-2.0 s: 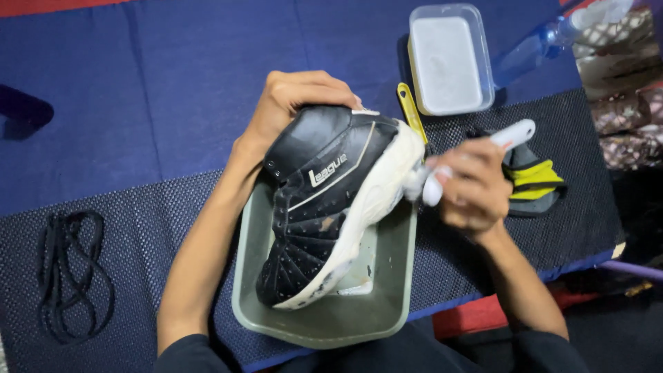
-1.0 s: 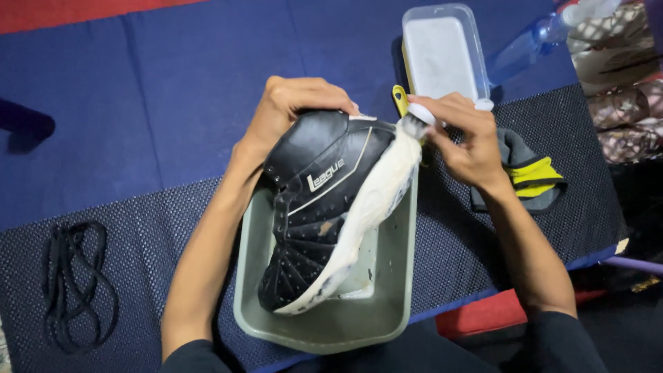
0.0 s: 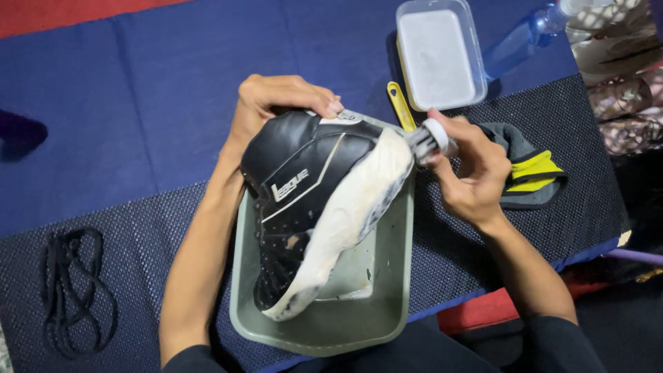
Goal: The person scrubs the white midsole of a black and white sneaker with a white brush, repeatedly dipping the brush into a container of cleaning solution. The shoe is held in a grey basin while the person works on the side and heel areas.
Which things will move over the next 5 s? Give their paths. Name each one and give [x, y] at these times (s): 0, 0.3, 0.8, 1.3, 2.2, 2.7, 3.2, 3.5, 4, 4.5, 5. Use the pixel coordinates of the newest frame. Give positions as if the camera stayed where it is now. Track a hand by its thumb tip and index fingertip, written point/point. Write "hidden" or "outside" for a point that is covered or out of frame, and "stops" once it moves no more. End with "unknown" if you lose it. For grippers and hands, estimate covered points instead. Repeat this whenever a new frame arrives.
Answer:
black and white sneaker: [321, 207] [318, 208] [345, 218] [400, 241] [439, 242] [425, 233] [369, 208] [345, 208] [339, 211] stops
white long-handled brush: [456, 143] [445, 134] [463, 149] [501, 181] [504, 167] [535, 185] [520, 142] [488, 145] [481, 138] [476, 172] [489, 182]
left hand: [329, 129]/[328, 117] [326, 135]/[326, 122] [361, 134]/[374, 132] [442, 198]/[451, 191] [459, 203]/[463, 198] [441, 185]/[450, 175] [391, 132]/[391, 129] [362, 120]/[364, 122] [358, 125]/[366, 116] [346, 119]/[365, 120] [350, 127]/[377, 126]
right hand: [425, 153]/[433, 115] [413, 147]/[420, 117] [441, 153]/[443, 121] [488, 217]/[484, 204] [497, 215]/[488, 203] [477, 216]/[486, 237] [469, 177]/[450, 179] [444, 187]/[427, 181] [431, 187]/[406, 184] [405, 215]/[394, 219] [415, 223]/[409, 224]

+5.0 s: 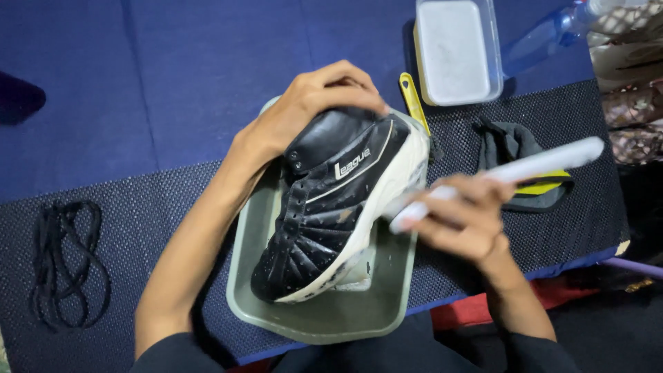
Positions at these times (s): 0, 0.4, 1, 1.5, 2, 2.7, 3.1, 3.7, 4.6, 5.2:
white long-handled brush: [492, 181] [481, 162] [484, 123] [508, 151] [494, 125] [480, 147] [523, 91] [496, 84] [492, 81] [501, 83]
left hand: [355, 114]/[383, 114] [354, 139]/[365, 132] [352, 131]/[356, 123] [353, 128]/[352, 120] [356, 126]/[351, 121] [356, 127]/[351, 119] [350, 131]/[353, 121] stops
right hand: [414, 218]/[407, 219] [412, 205]/[391, 206] [435, 159]/[407, 166] [433, 187]/[420, 192] [449, 159]/[442, 153] [429, 167]/[419, 176] [462, 80]/[469, 57] [457, 77]/[457, 62] [446, 63]/[446, 53] [454, 77]/[454, 63]

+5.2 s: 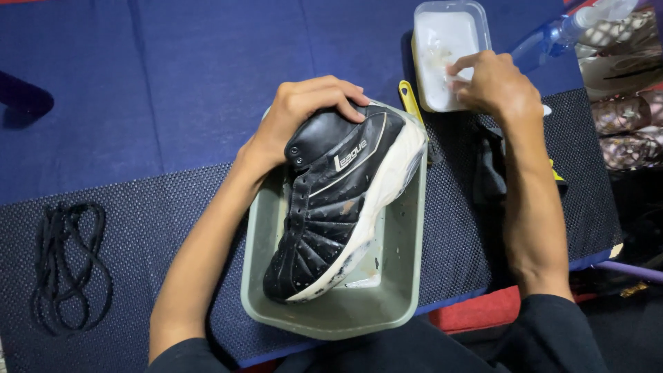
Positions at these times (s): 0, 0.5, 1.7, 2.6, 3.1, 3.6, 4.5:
white long-handled brush: [495, 90] [498, 89] [508, 84] [598, 26] hidden hidden [473, 128]
left hand: [354, 132]/[357, 124] [355, 133]/[357, 123] [353, 133]/[357, 123] [349, 121]/[358, 118] [344, 117]/[355, 115] [347, 116]/[367, 106] [353, 119]/[368, 112]
right hand: [451, 84]/[450, 71] [454, 88]/[451, 71] [469, 79]/[472, 62] [562, 40]/[569, 19] [547, 65]/[547, 59] unknown

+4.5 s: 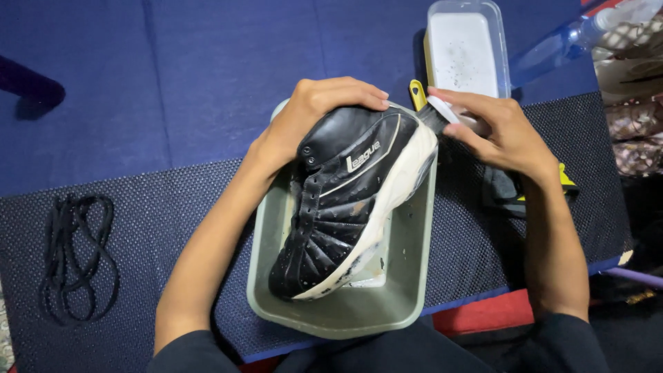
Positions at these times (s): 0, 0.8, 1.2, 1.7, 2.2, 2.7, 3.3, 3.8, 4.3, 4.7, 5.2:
white long-handled brush: [487, 130] [504, 121] [509, 114] [505, 111] [507, 116] [492, 127] [519, 148] [537, 159] [517, 150] [520, 151] [503, 143]
right hand: [445, 130]/[436, 95] [455, 138]/[450, 132] [463, 139]/[447, 135] [459, 141]/[439, 137] [458, 144]/[424, 149] [432, 169]/[411, 166] [427, 198]/[416, 196] [423, 195]/[415, 197] [446, 188]/[422, 189] [463, 175]/[454, 181] [454, 186]/[435, 166]

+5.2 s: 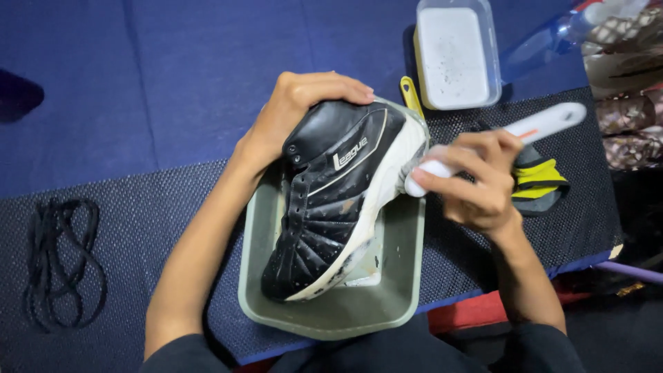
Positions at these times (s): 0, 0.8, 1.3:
white long-handled brush: [493, 143] [505, 152] [491, 129]
right hand: [445, 187]/[427, 166] [429, 186]/[417, 199] [452, 143]/[442, 141]

